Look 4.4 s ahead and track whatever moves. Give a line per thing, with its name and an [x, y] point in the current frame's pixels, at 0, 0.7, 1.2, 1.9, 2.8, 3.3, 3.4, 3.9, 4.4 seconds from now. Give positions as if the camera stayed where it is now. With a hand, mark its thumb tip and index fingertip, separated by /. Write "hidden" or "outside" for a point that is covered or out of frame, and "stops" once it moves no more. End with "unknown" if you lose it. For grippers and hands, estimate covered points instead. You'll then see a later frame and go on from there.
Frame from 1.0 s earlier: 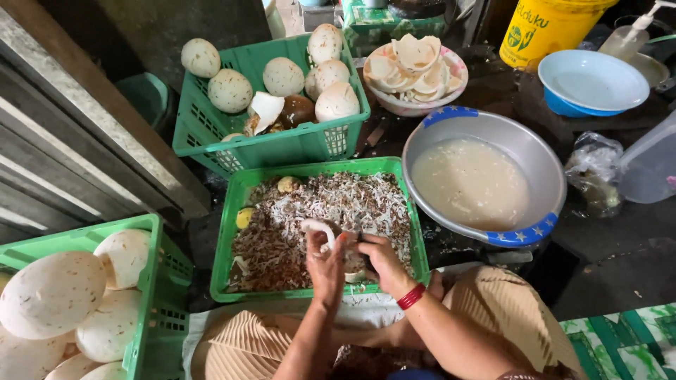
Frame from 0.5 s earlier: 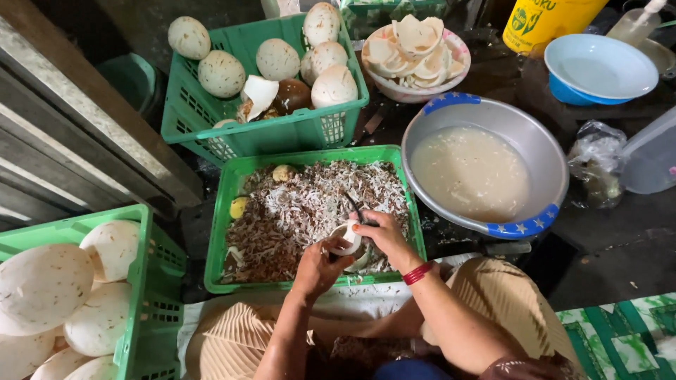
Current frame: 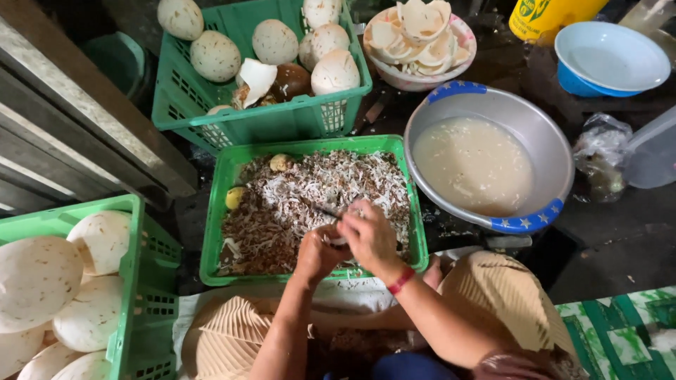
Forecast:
curved piece of white coconut meat: [336, 239] [349, 229] [350, 229] [338, 230] [334, 233] [339, 236] [349, 238] [347, 234] [345, 230]
small dark-bladed peeling knife: [330, 212] [359, 194] [346, 197] [332, 208] [328, 209] [333, 216] [345, 204] [322, 227] [340, 196]
right hand: [339, 224]/[342, 223] [354, 209]/[359, 209] [351, 207]/[355, 208] [341, 215]/[343, 215] [339, 220]/[346, 223] [349, 213]/[352, 220] [350, 212]/[357, 217] [338, 228]/[339, 230] [347, 209]/[353, 214]

